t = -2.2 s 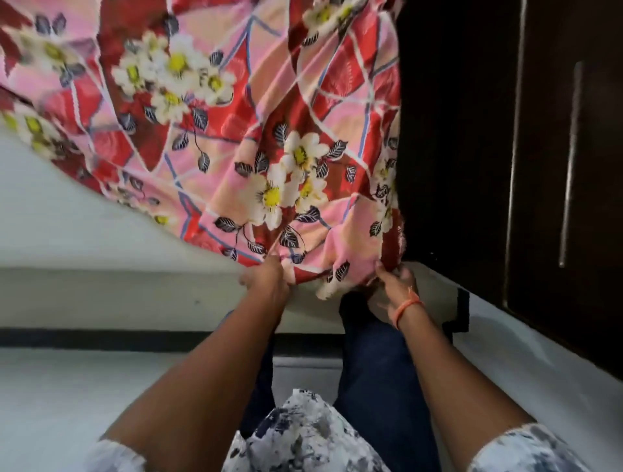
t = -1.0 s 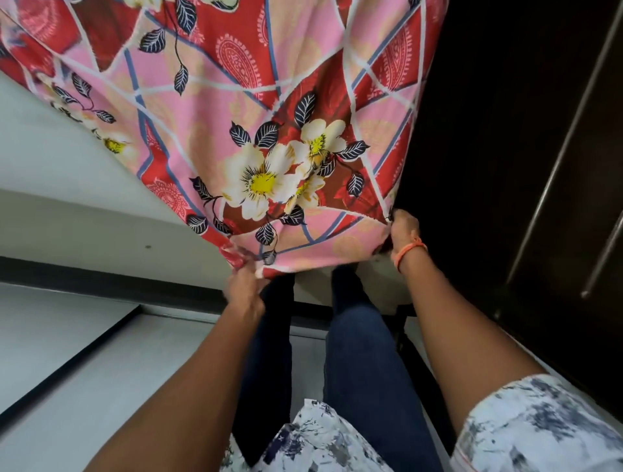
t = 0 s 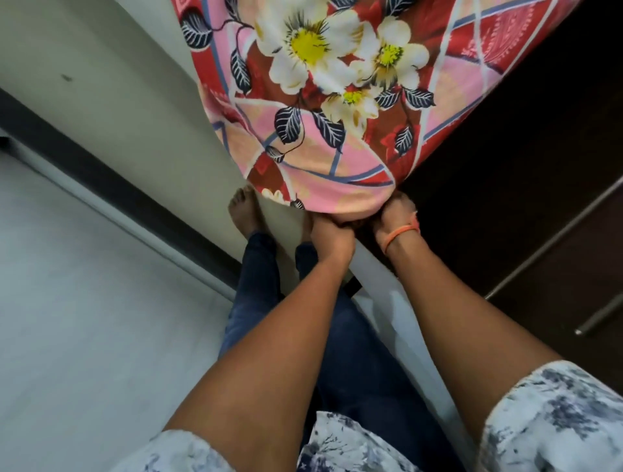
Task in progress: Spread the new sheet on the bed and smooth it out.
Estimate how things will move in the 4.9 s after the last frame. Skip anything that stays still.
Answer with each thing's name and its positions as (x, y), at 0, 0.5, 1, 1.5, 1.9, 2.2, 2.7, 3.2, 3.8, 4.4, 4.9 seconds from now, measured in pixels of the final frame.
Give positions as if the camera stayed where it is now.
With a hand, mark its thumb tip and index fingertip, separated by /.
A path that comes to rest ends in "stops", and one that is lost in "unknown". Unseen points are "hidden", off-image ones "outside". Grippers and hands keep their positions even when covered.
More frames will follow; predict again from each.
pink and red floral bedsheet: (350, 83) (355, 69) (354, 80) (366, 67) (361, 77) (363, 73) (364, 72) (365, 63) outside outside hidden
white mattress: (156, 24) outside outside outside (165, 7) (162, 2) outside outside outside stops
left hand: (348, 226)/(336, 215) (349, 226)/(347, 215) (324, 242)/(320, 242) (316, 182)/(336, 176) (322, 202)/(329, 189) (321, 192)/(331, 177) (333, 195)/(339, 185) (325, 189)/(333, 185) (338, 141)/(293, 146) (299, 176)/(300, 182) (290, 37)/(304, 38)
right hand: (389, 198)/(381, 192) (386, 191)/(374, 188) (379, 208)/(379, 209) (387, 170)/(365, 165) (384, 171)/(368, 165) (382, 180)/(368, 168) (381, 176)/(361, 170) (380, 171)/(359, 167) (392, 135)/(421, 139) (372, 167)/(376, 174) (533, 80)/(536, 110)

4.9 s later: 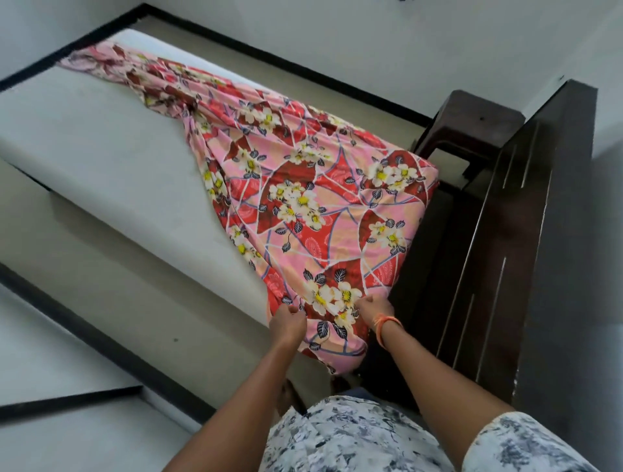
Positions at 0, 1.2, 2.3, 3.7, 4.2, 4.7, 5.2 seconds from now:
pink and red floral bedsheet: (292, 170) (333, 226) (339, 231) (341, 228) (341, 221) (328, 205) (299, 185)
left hand: (301, 315)/(303, 312) (385, 298)/(388, 279) (386, 298)/(392, 282) (389, 293)/(393, 277) (389, 262)/(394, 247) (341, 263)/(334, 247) (248, 260)/(235, 251)
right hand: (357, 303)/(358, 310) (379, 300)/(380, 305) (385, 298)/(379, 298) (393, 318)/(386, 325) (401, 261)/(388, 269) (360, 257)/(364, 248) (280, 262)/(283, 247)

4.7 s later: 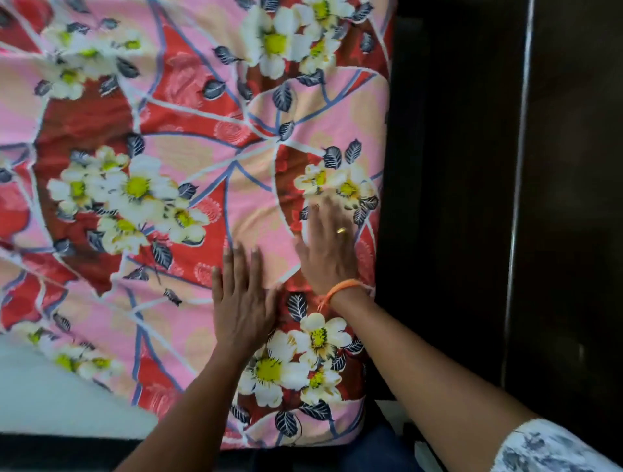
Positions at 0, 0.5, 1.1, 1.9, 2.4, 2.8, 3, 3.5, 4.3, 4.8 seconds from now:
pink and red floral bedsheet: (190, 180) (92, 170) outside outside outside outside hidden hidden hidden hidden
left hand: (272, 289)/(247, 257) (91, 381)/(65, 360) outside outside outside outside unknown
right hand: (302, 255)/(304, 229) (158, 344)/(152, 306) outside outside outside outside outside outside outside outside

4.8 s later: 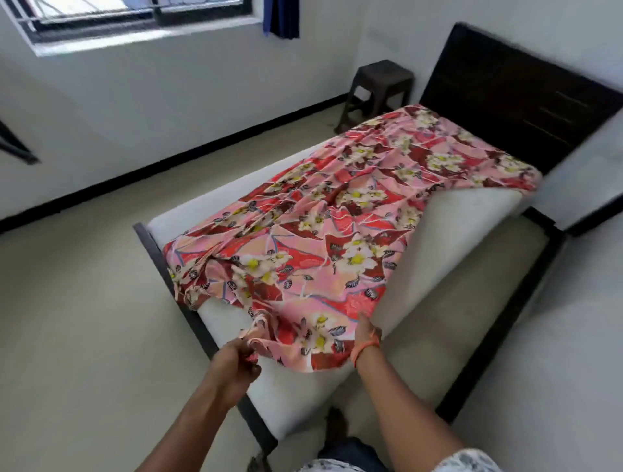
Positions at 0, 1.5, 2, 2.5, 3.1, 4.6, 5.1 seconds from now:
pink and red floral bedsheet: (346, 209) (313, 288) (292, 296) (288, 284) (287, 226) (253, 179) (209, 122)
left hand: (250, 355)/(257, 343) (270, 401)/(259, 396) (234, 441)/(228, 453) (215, 435)/(209, 441) (142, 312)/(143, 317) (168, 235)/(163, 239) (124, 183)/(117, 181)
right hand: (352, 314)/(348, 331) (349, 470)/(346, 471) (294, 420)/(281, 435) (291, 434)/(302, 450) (190, 313)/(192, 312) (169, 225)/(169, 225) (120, 171)/(118, 173)

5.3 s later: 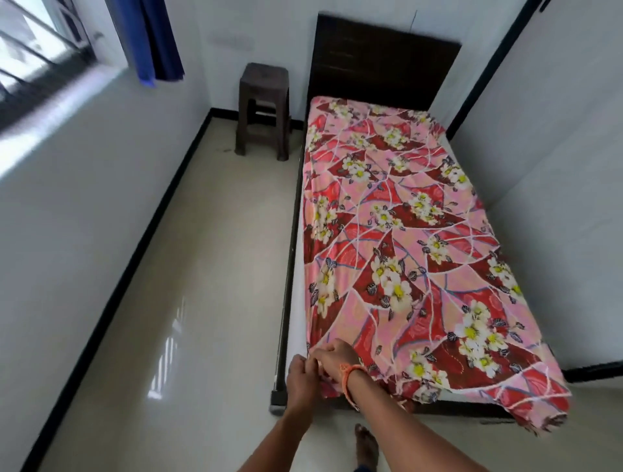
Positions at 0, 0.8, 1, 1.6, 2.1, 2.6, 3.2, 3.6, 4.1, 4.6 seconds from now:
pink and red floral bedsheet: (404, 234) (395, 237) (382, 242) (388, 262) (407, 293) (405, 301) (406, 292) (394, 287) (387, 296) (395, 308)
left hand: (311, 362)/(314, 371) (258, 349)/(259, 367) (270, 385)/(275, 375) (249, 391)/(252, 411) (366, 396)/(370, 352) (362, 376)/(376, 341) (372, 348)/(376, 310) (338, 337)/(305, 317) (341, 375)/(328, 374) (384, 354)/(385, 352)
right hand: (311, 350)/(316, 356) (260, 377)/(261, 358) (257, 364)/(256, 370) (295, 373)/(293, 370) (396, 393)/(417, 364) (394, 381)/(406, 343) (391, 347)/(406, 312) (380, 349)/(387, 356) (387, 360)/(385, 369) (425, 358)/(419, 352)

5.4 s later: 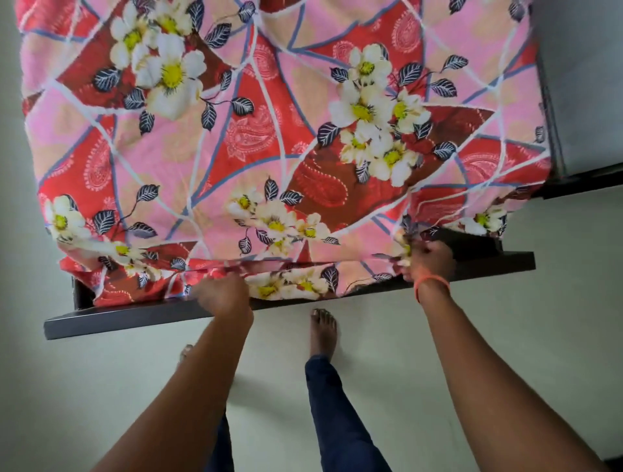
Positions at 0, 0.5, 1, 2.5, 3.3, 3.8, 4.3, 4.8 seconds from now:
pink and red floral bedsheet: (282, 131) (290, 137) (288, 132) outside outside outside (53, 55) (115, 127)
left hand: (233, 276)/(220, 282) (331, 287)/(314, 271) (244, 265)/(242, 278) (34, 220)/(48, 225) (17, 254)/(28, 249) outside (27, 252)/(44, 244) (67, 228)/(79, 225)
right hand: (415, 244)/(409, 253) (376, 266)/(380, 258) (289, 274)/(297, 274) (59, 226)/(64, 192) (48, 225)/(64, 224) (30, 245)/(25, 232) (78, 278)/(104, 267) (87, 291)/(101, 280)

